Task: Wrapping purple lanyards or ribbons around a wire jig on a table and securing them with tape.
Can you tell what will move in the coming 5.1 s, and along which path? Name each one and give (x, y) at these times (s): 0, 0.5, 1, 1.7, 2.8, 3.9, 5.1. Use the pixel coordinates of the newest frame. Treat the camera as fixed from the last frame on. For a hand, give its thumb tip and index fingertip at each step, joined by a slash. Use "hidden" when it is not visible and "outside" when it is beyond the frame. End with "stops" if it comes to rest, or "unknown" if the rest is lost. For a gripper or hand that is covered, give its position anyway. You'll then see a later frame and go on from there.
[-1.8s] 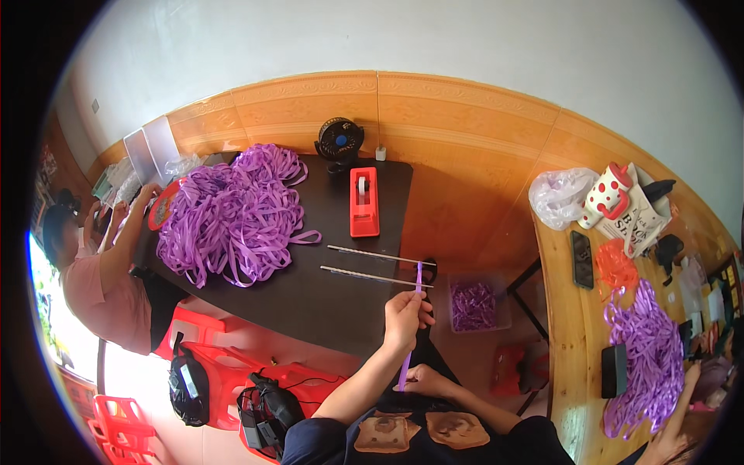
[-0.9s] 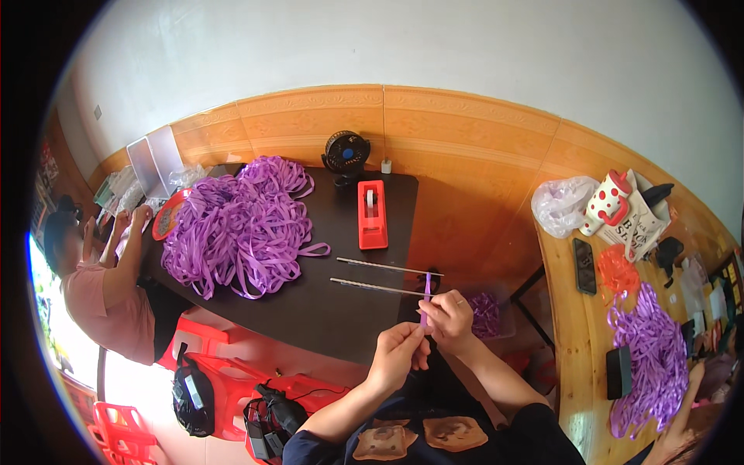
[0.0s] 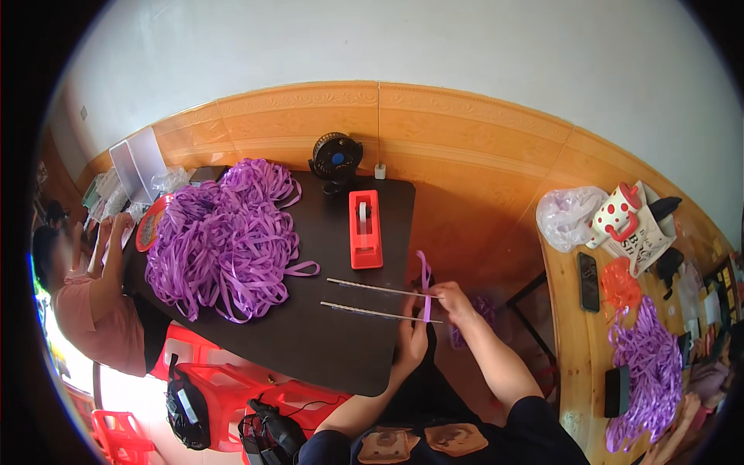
purple ribbon lanyard: (427, 295) (423, 315) (424, 329) (423, 328) (427, 328) (425, 307) (426, 308)
left hand: (423, 309)/(419, 294) (424, 338)/(431, 337) (418, 369)/(426, 368) (418, 377)/(422, 377) (419, 381)/(426, 377) (426, 308)/(431, 304) (403, 309)/(428, 318)
right hand: (426, 291)/(421, 296) (432, 347)/(432, 352) (419, 355)/(417, 357) (417, 357)/(418, 360) (424, 360)/(426, 354) (437, 312)/(432, 305) (423, 324)/(420, 327)

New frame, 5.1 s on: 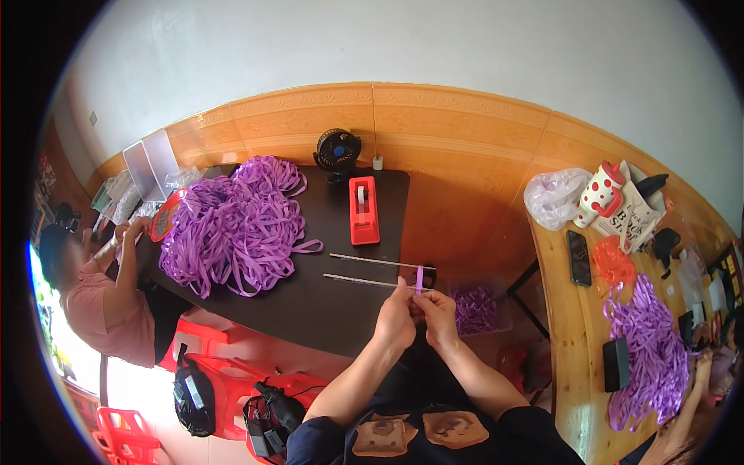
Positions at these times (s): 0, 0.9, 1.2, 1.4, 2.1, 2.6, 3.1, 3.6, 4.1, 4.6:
right hand: (417, 296)/(415, 299) (367, 212)/(370, 219) (364, 213)/(364, 220) (371, 235)/(372, 242) (430, 268)/(432, 272) (426, 282)/(428, 284) (418, 278)/(432, 280) (413, 280)/(431, 279) (434, 284)/(430, 286) (416, 280)/(409, 283)

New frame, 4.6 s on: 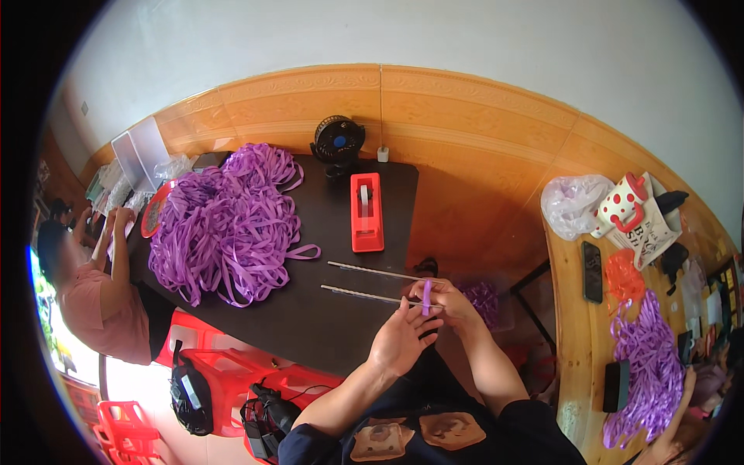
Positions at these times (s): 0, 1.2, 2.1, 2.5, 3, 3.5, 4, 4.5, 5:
left hand: (402, 301)/(433, 305) (405, 299)/(433, 304) (407, 298)/(435, 303) (410, 297)/(434, 305) (422, 313)/(433, 307) stops
right hand: (422, 291)/(414, 293) (444, 284)/(444, 259) (420, 280)/(411, 277) (414, 265)/(398, 258) (428, 270)/(424, 263) (442, 291)/(456, 261) (434, 288)/(453, 262) (431, 290)/(446, 262) (429, 290)/(442, 263)

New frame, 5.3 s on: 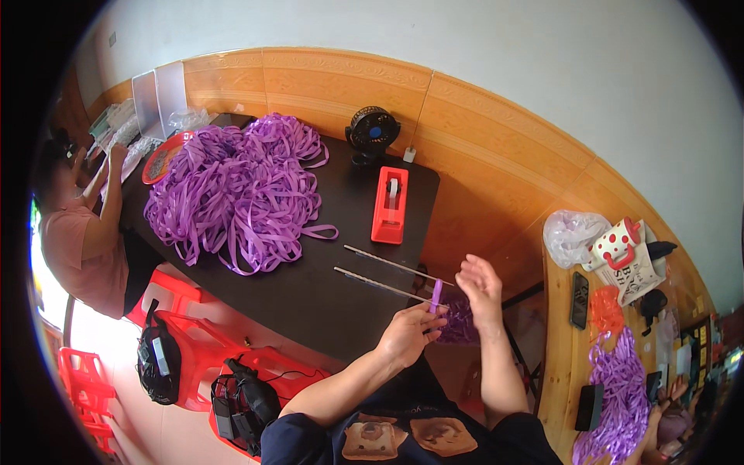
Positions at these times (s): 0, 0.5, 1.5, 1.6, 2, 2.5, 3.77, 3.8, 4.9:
purple ribbon lanyard: (436, 295) (435, 299) (436, 296) (434, 295) (429, 295) (430, 301) (432, 297) (429, 297) (504, 304)
left hand: (430, 314)/(440, 306) (429, 315)/(440, 307) (436, 304)/(442, 308) (436, 299)/(440, 305) (431, 294)/(435, 299) (426, 297)/(431, 300) (421, 300)/(429, 305) (420, 302)/(428, 306) (369, 309)/(373, 307)
right hand: (458, 280)/(464, 260) (429, 287)/(423, 286) (427, 288)/(430, 291) (425, 288)/(429, 290) (423, 289)/(429, 290) (434, 291)/(439, 292) (439, 292)/(425, 276) (443, 292)/(429, 275) (509, 297)/(509, 291)

